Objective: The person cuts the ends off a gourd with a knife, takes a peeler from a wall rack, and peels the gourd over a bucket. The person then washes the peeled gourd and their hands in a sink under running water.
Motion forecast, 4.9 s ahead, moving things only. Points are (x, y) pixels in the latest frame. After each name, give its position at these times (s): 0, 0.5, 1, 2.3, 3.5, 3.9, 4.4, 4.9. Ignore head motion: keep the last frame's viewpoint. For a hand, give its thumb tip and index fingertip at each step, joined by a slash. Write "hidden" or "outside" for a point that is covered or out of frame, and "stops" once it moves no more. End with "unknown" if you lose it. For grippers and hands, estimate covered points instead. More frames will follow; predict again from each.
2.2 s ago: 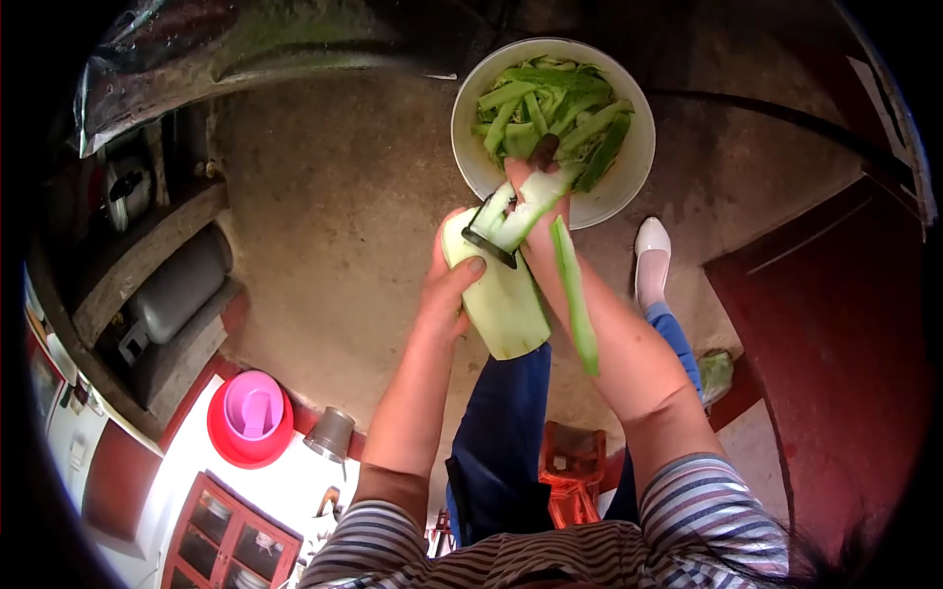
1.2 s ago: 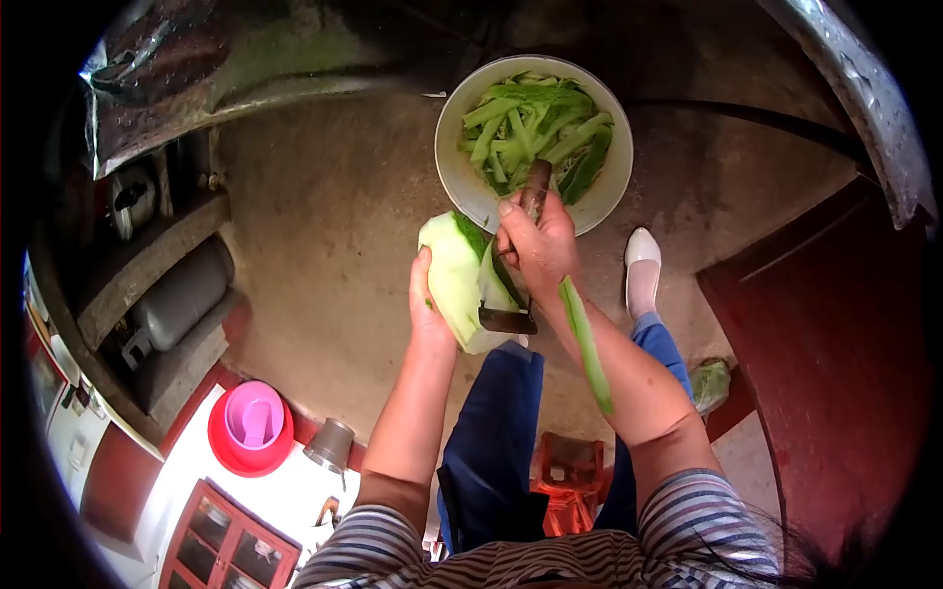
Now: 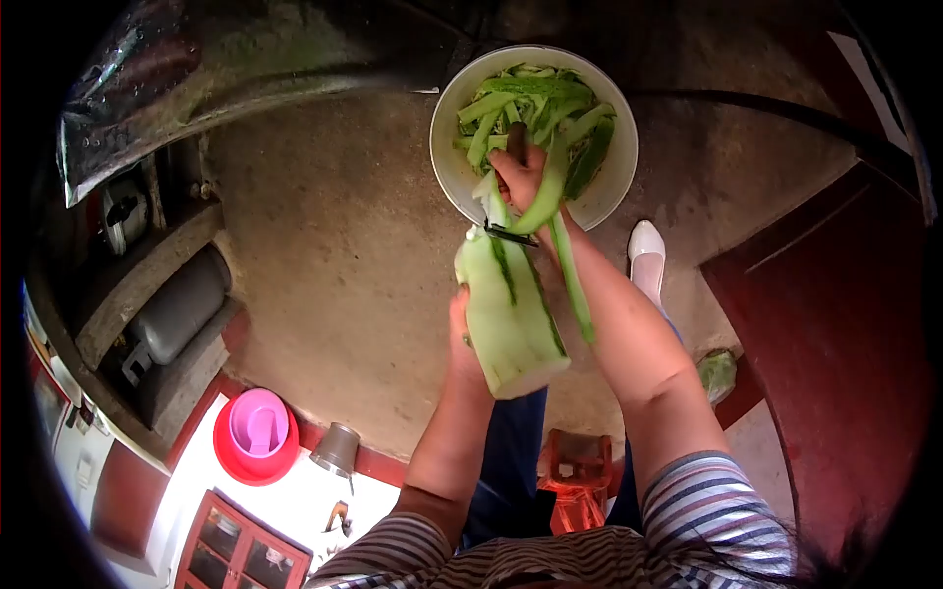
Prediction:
pale green gourd piece: (510, 312) (495, 310) (485, 344) (470, 289) (456, 307) (459, 300) (461, 297) (469, 309)
metal peeler with wooden handle: (514, 184) (504, 240) (523, 196) (531, 261) (519, 273) (512, 286) (531, 274) (533, 268)
left hand: (467, 276)/(508, 267) (450, 274)/(489, 258) (442, 315)/(499, 264) (422, 260)/(462, 240) (402, 285)/(460, 254) (414, 271)/(471, 235) (421, 269)/(469, 240) (435, 276)/(479, 248)
right hand: (494, 151)/(493, 162) (487, 196)/(494, 204) (512, 169)/(515, 186) (526, 218)/(524, 229) (497, 226)/(502, 225) (494, 232)/(500, 233) (521, 224)/(527, 230) (519, 225)/(526, 224)

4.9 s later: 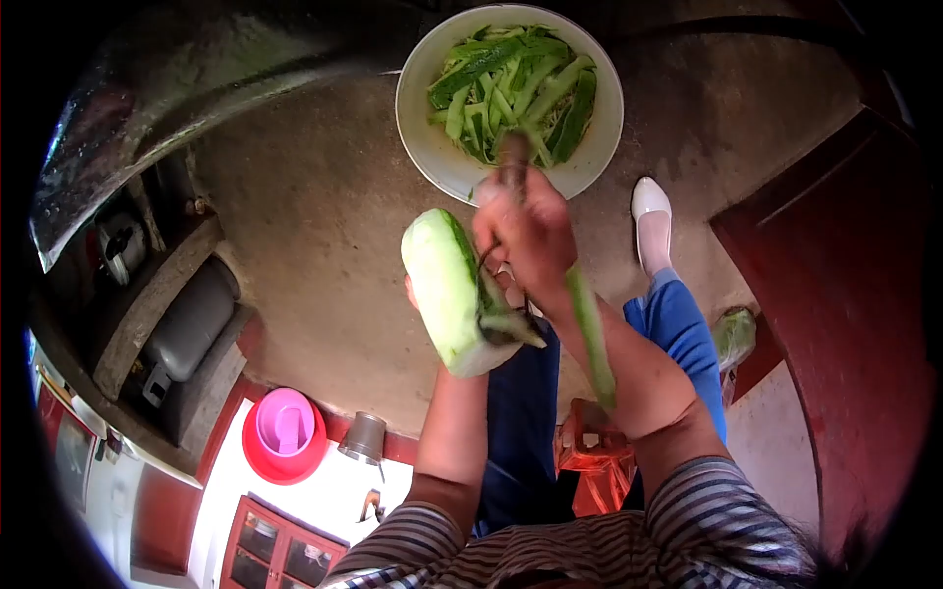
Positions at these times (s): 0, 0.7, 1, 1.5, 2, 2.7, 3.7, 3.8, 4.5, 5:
pale green gourd piece: (454, 292) (464, 278) (479, 302) (456, 314) (460, 346) (456, 370) (489, 383) (483, 381) (475, 371) (490, 367)
metal peeler with wooden handle: (510, 243) (502, 236) (514, 193) (487, 204) (476, 179) (512, 109) (516, 136) (487, 169) (531, 122) (582, 126)
left hand: (414, 261)/(457, 226) (426, 249)/(463, 213) (453, 264)/(485, 241) (421, 269)/(472, 250) (414, 298)/(484, 276) (406, 343)/(464, 298) (449, 373)/(491, 334) (441, 375)/(476, 323) (439, 362)/(464, 302) (458, 355)/(477, 297)
right hand: (487, 197)/(498, 194) (480, 181)/(487, 186) (492, 145)/(495, 155) (467, 161)/(472, 170) (458, 148)/(467, 157) (490, 90)/(511, 75) (494, 112)/(507, 107) (468, 141)/(479, 131) (552, 92)/(543, 102) (641, 132)/(637, 129)

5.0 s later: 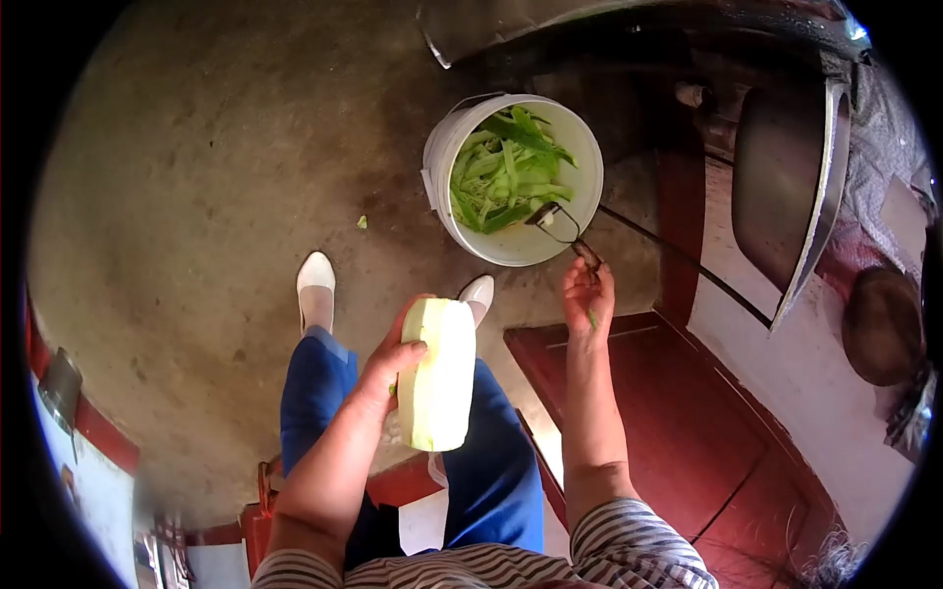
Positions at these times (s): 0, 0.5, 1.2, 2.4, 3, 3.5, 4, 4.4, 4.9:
pale green gourd piece: (438, 373) (450, 367) (439, 379) (462, 510) hidden (896, 270) (896, 253) (894, 248) (905, 272)
metal peeler with wooden handle: (566, 236) (527, 247) (433, 294) (490, 412) (893, 396) hidden hidden hidden (919, 328)
left hand: (421, 348)/(431, 300) (431, 345)/(439, 299) (432, 366)/(449, 306) (372, 405)/(438, 370) (911, 418)/(888, 354) (857, 165)/(824, 123) (862, 172)/(836, 142) (838, 188)/(827, 117) (831, 222)/(845, 163)
right hand: (602, 265)/(599, 262) (538, 279)/(543, 267) (473, 375)/(466, 348) (516, 371)/(505, 346) (877, 415)/(871, 419) unknown

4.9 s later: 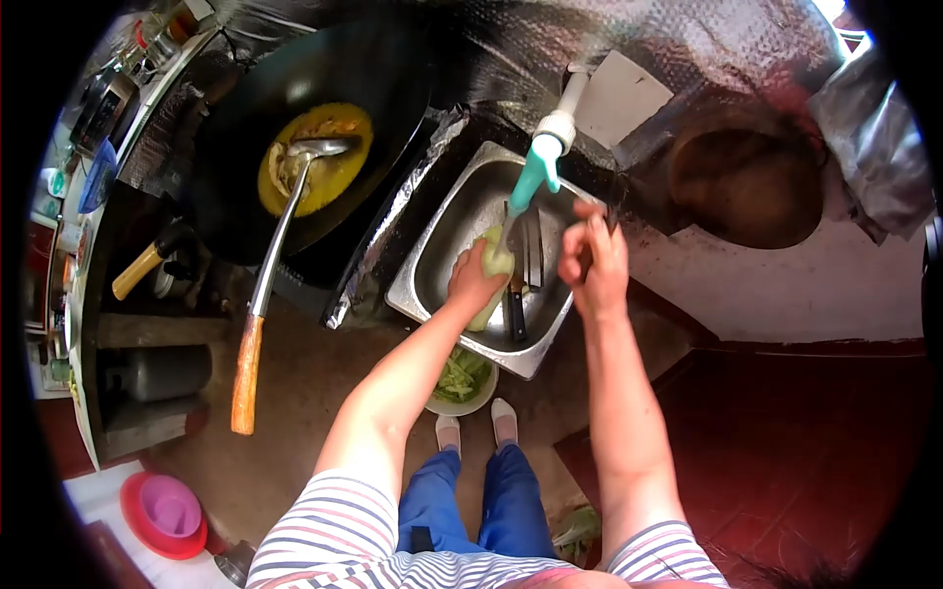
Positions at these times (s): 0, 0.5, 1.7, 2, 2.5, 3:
pale green gourd piece: (492, 268) hidden (546, 249) stops
metal peeler with wooden handle: (613, 214) hidden hidden hidden (516, 263) (563, 224)
turquoise tap handle: (548, 159) (548, 159) (548, 159) (540, 163) (519, 174) (519, 168)
left hand: (504, 281)/(483, 239) (490, 289)/(494, 272) (505, 181)/(498, 172) (573, 183)/(536, 145) (557, 178)/(540, 146) (543, 298)/(533, 286)
right hand: (589, 222)/(582, 205) (490, 206)/(485, 209) (464, 204)/(459, 197) (498, 260)/(502, 247) (522, 261)/(512, 266) (569, 228)/(556, 232)

